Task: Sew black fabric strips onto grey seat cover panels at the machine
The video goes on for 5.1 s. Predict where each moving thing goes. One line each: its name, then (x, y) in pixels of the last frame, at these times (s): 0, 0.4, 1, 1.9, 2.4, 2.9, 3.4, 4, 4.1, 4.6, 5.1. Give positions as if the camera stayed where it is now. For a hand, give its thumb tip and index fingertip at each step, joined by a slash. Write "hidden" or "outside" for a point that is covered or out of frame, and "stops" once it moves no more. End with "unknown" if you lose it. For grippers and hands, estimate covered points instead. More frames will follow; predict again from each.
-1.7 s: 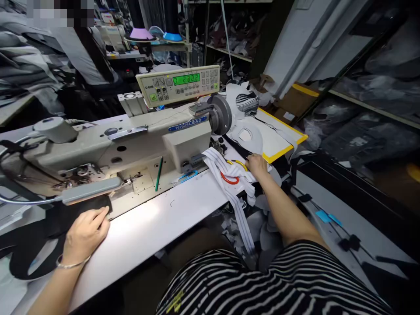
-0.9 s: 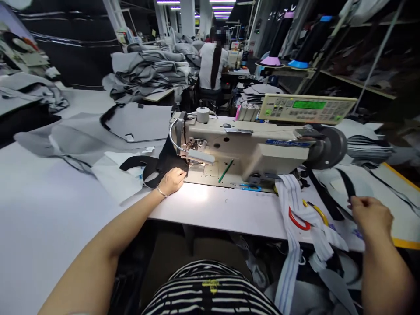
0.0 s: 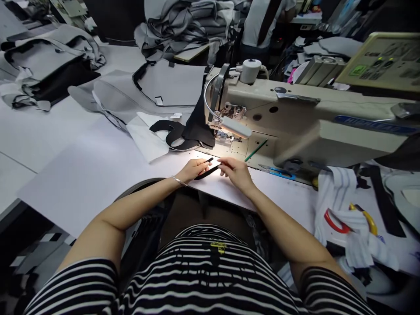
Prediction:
black fabric strip: (207, 171) (206, 171) (211, 141) (212, 143) (212, 145) (213, 143) (211, 142) (212, 142) (212, 142) (213, 137) hidden
grey and black seat cover panel: (150, 107) (150, 107) (156, 100) (158, 98) (160, 99) (161, 98) (160, 99) (159, 99) (159, 99) (157, 98) (155, 96)
left hand: (211, 163)/(212, 168) (214, 165)/(213, 173) (209, 135)/(209, 137) (212, 141)/(211, 142) (212, 140)/(211, 143) (210, 143)/(211, 144) (209, 145)/(210, 145) (210, 145)/(210, 147) (210, 146)/(210, 148) (210, 139)/(210, 143) (212, 136)/(211, 141)
right hand: (219, 167)/(215, 165) (213, 161)/(213, 163) (213, 147)/(212, 149) (213, 148)/(211, 152) (215, 152)/(213, 155) (216, 150)/(212, 151) (218, 147)/(214, 145) (218, 149)/(212, 148) (218, 150)/(212, 148) (218, 147)/(214, 146) (218, 146)/(214, 145)

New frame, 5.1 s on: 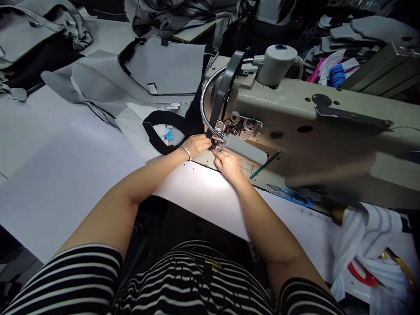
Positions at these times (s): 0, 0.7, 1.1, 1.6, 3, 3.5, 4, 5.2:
grey and black seat cover panel: (135, 94) (136, 94) (141, 99) (65, 167) (84, 170) (67, 184) (54, 198) (71, 182)
left hand: (211, 144)/(209, 149) (157, 155)/(162, 138) (121, 113)/(127, 114) (89, 210)/(100, 204) (196, 129)/(195, 127) (172, 136)/(175, 136) (180, 157)/(182, 155) (191, 136)/(194, 137)
right hand: (218, 157)/(214, 153) (217, 156)/(213, 152) (200, 149)/(194, 133) (192, 170)/(186, 158) (180, 187)/(177, 183) (181, 157)/(186, 170) (177, 164)/(181, 172) (183, 157)/(184, 147)

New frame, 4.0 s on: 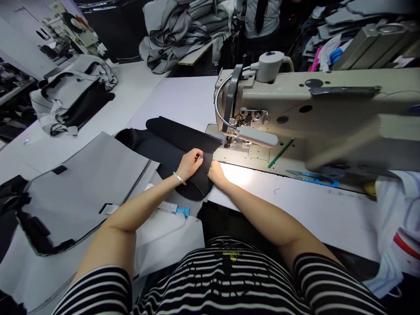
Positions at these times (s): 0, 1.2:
grey and black seat cover panel: (115, 197) (123, 185)
left hand: (201, 158)/(202, 156) (208, 139)/(210, 140)
right hand: (199, 164)/(203, 171) (202, 159)/(202, 150)

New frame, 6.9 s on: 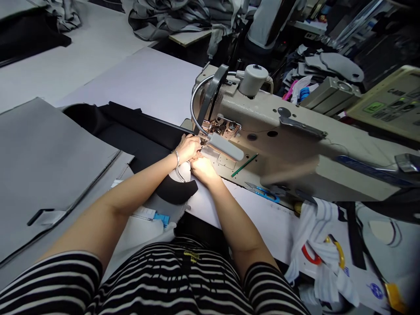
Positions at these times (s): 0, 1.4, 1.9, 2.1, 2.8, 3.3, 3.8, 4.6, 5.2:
grey and black seat cover panel: (82, 179) (92, 171) (96, 173) (96, 173) (91, 183) (80, 201) (78, 157) (85, 145) (97, 133)
left hand: (199, 148)/(199, 151) (191, 152)/(194, 153) (195, 146)/(195, 147) (194, 152)/(194, 153) (181, 166)/(180, 166) (106, 260)/(120, 240) (38, 136)/(37, 140) (188, 173)/(193, 159) (186, 165)/(187, 161)
right hand: (191, 164)/(190, 164) (192, 165)/(196, 172) (198, 162)/(200, 168) (200, 171)/(200, 175) (196, 166)/(193, 165) (198, 165)/(193, 159) (192, 170)/(190, 171) (191, 162)/(191, 165) (187, 164)/(190, 163)

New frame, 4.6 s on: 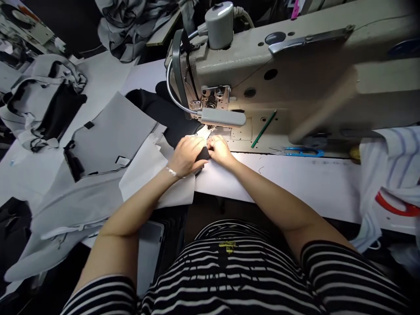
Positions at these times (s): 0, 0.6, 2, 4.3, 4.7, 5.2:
grey and black seat cover panel: (115, 166) (119, 154) (116, 156) (124, 149) (129, 133) (130, 128)
left hand: (203, 160)/(204, 146) (201, 154)/(200, 150) (199, 153)/(204, 151) (212, 146)/(206, 141) (203, 142)/(205, 141) (204, 135)/(206, 138)

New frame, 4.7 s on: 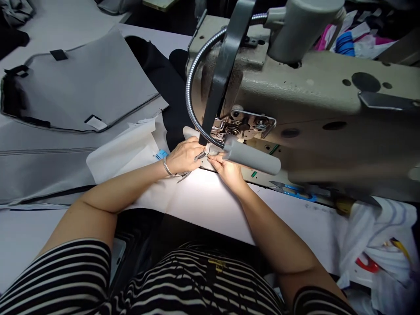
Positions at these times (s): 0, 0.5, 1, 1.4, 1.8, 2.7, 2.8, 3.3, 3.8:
grey and black seat cover panel: (92, 127) (96, 121) (84, 129) (88, 131) (88, 130) (90, 126) (90, 127) (87, 126) (77, 131)
left hand: (199, 157)/(201, 157) (201, 150)/(203, 153) (202, 152)/(202, 156) (204, 155)/(201, 159) (204, 150)/(202, 154) (204, 144)/(202, 147) (204, 144)/(203, 146) (204, 141)/(200, 146) (201, 142)/(202, 144)

